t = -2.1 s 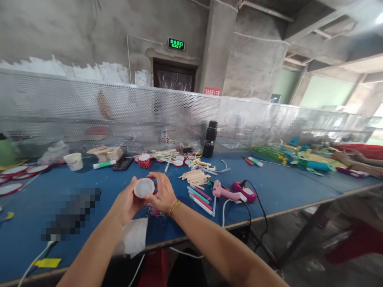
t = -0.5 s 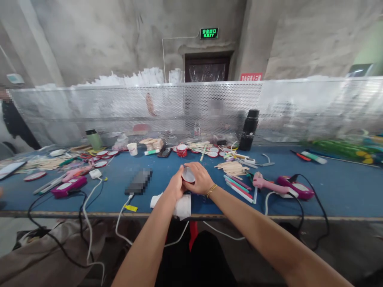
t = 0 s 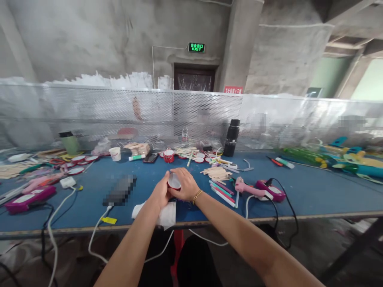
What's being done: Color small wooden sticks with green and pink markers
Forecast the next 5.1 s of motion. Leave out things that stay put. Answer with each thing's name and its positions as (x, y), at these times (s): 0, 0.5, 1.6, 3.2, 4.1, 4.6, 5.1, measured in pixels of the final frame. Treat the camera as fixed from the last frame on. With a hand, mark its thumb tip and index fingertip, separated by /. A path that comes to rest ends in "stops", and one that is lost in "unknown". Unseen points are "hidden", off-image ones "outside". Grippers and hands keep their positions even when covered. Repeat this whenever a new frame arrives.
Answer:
small red paper drum with white ends: (174, 181) (173, 180) (173, 178) (161, 174) stops
left hand: (170, 170)/(175, 173) (169, 170)/(175, 172) (169, 170)/(176, 171) (150, 170)/(165, 168) stops
right hand: (169, 188)/(169, 172) (168, 189)/(170, 169) (169, 187)/(170, 167) (177, 202)/(174, 201) (175, 194)/(175, 177) (170, 191)/(169, 187) unknown

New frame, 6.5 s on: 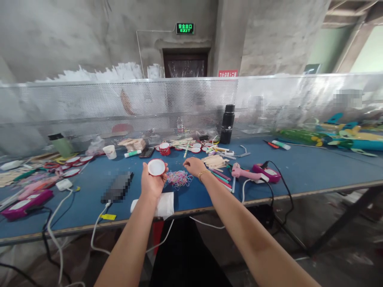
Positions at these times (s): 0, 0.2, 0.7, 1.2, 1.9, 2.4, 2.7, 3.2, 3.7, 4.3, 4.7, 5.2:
small red paper drum with white ends: (156, 168) (156, 167) (155, 169) (156, 168) (170, 174) (166, 172) (171, 176) (168, 174) (167, 175) (165, 174) (169, 174) (166, 172)
thin rubber band: hidden hidden hidden hidden (179, 169) (180, 169) (180, 169) (178, 170) (176, 173) (174, 175) hidden hidden
left hand: (145, 162)/(161, 161) (145, 163)/(161, 160) (144, 163)/(159, 159) (145, 163)/(160, 159) (173, 169)/(175, 167) (170, 167)/(170, 163) (173, 169)/(174, 166) (170, 168)/(170, 166) (168, 169)/(169, 168) (166, 169)/(166, 169) (171, 168)/(170, 168) (168, 167)/(165, 166)
right hand: (186, 165)/(183, 166) (187, 166)/(184, 166) (180, 186)/(179, 187) (176, 186)/(177, 188) (179, 170)/(181, 171) (178, 168)/(182, 170) (178, 170)/(181, 172) (177, 171)/(180, 172) (181, 170)/(183, 170) (175, 175)/(178, 179) (179, 170)/(174, 163) (173, 176)/(175, 159)

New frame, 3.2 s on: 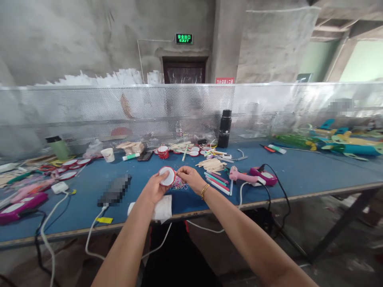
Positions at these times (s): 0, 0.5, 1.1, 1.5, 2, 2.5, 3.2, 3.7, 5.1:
small red paper drum with white ends: (167, 177) (166, 178) (163, 177) (168, 177) (164, 175) (167, 177) (169, 179) (169, 180) (157, 175)
left hand: (169, 171)/(169, 169) (167, 172)/(167, 171) (165, 172)/(165, 172) (169, 171)/(169, 171) (167, 170)/(164, 169) (172, 171)/(166, 168) (173, 174)/(169, 170) (173, 175)/(169, 172) (160, 169)/(154, 170)
right hand: (176, 174)/(178, 175) (180, 173)/(182, 173) (174, 177)/(177, 182) (178, 172)/(173, 166) (172, 179)/(173, 162) (168, 186)/(170, 168) (168, 188)/(169, 172) (167, 188)/(170, 174) (166, 188)/(162, 188)

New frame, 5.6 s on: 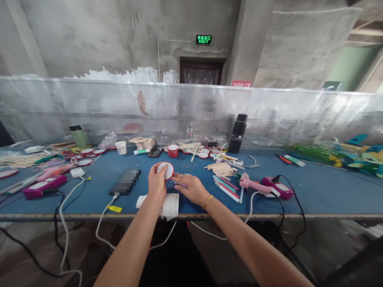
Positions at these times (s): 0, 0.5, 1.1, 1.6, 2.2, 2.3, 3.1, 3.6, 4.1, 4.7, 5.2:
small red paper drum with white ends: (165, 170) (162, 169) (178, 178) (180, 181) (182, 179) (183, 175) stops
right hand: (174, 186)/(169, 179) (176, 184)/(173, 182) (184, 177)/(185, 177) (185, 176)/(186, 178) (187, 174)/(189, 177) (189, 172)/(191, 175) (189, 168)/(189, 170) (191, 169)/(189, 171) stops

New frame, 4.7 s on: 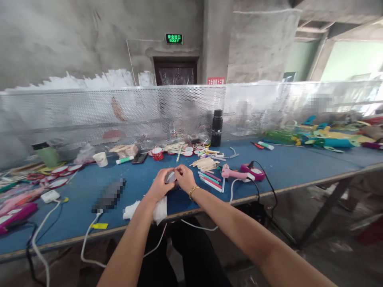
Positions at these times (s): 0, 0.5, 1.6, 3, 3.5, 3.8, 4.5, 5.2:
small red paper drum with white ends: (171, 177) (170, 178) (166, 176) (161, 177) (157, 176) (153, 177) (156, 178) (156, 178)
thin rubber band: hidden hidden hidden hidden (171, 168) (163, 165) (162, 172) (164, 173)
left hand: (173, 182)/(174, 170) (172, 184)/(173, 167) (166, 173)/(165, 172) (163, 176)/(161, 169) (155, 173)/(153, 166) (150, 175)/(147, 167) (155, 175)/(156, 175) (156, 179)/(157, 175)
right hand: (176, 172)/(175, 173) (176, 173)/(174, 171) (173, 174)/(172, 174) (167, 181)/(166, 171) (173, 169)/(172, 168) (166, 167)/(164, 167) (164, 171)/(164, 172) (165, 173)/(165, 174)

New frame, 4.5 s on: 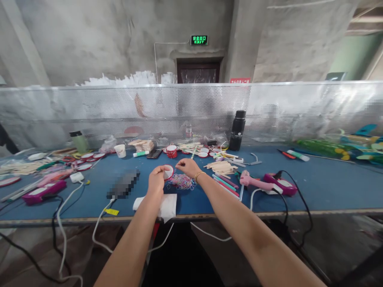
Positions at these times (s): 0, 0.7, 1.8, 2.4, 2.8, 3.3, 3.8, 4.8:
left hand: (167, 169)/(168, 170) (167, 173)/(169, 170) (174, 169)/(172, 170) (165, 168)/(168, 170) (170, 167)/(169, 169) (167, 170)/(159, 161) (171, 171)/(168, 164) (165, 167)/(159, 163)
right hand: (176, 167)/(176, 168) (177, 169)/(177, 170) (174, 170)/(175, 170) (172, 166)/(176, 167) (173, 174)/(168, 170) (170, 185)/(170, 157) (170, 188)/(169, 164) (165, 180)/(167, 171)

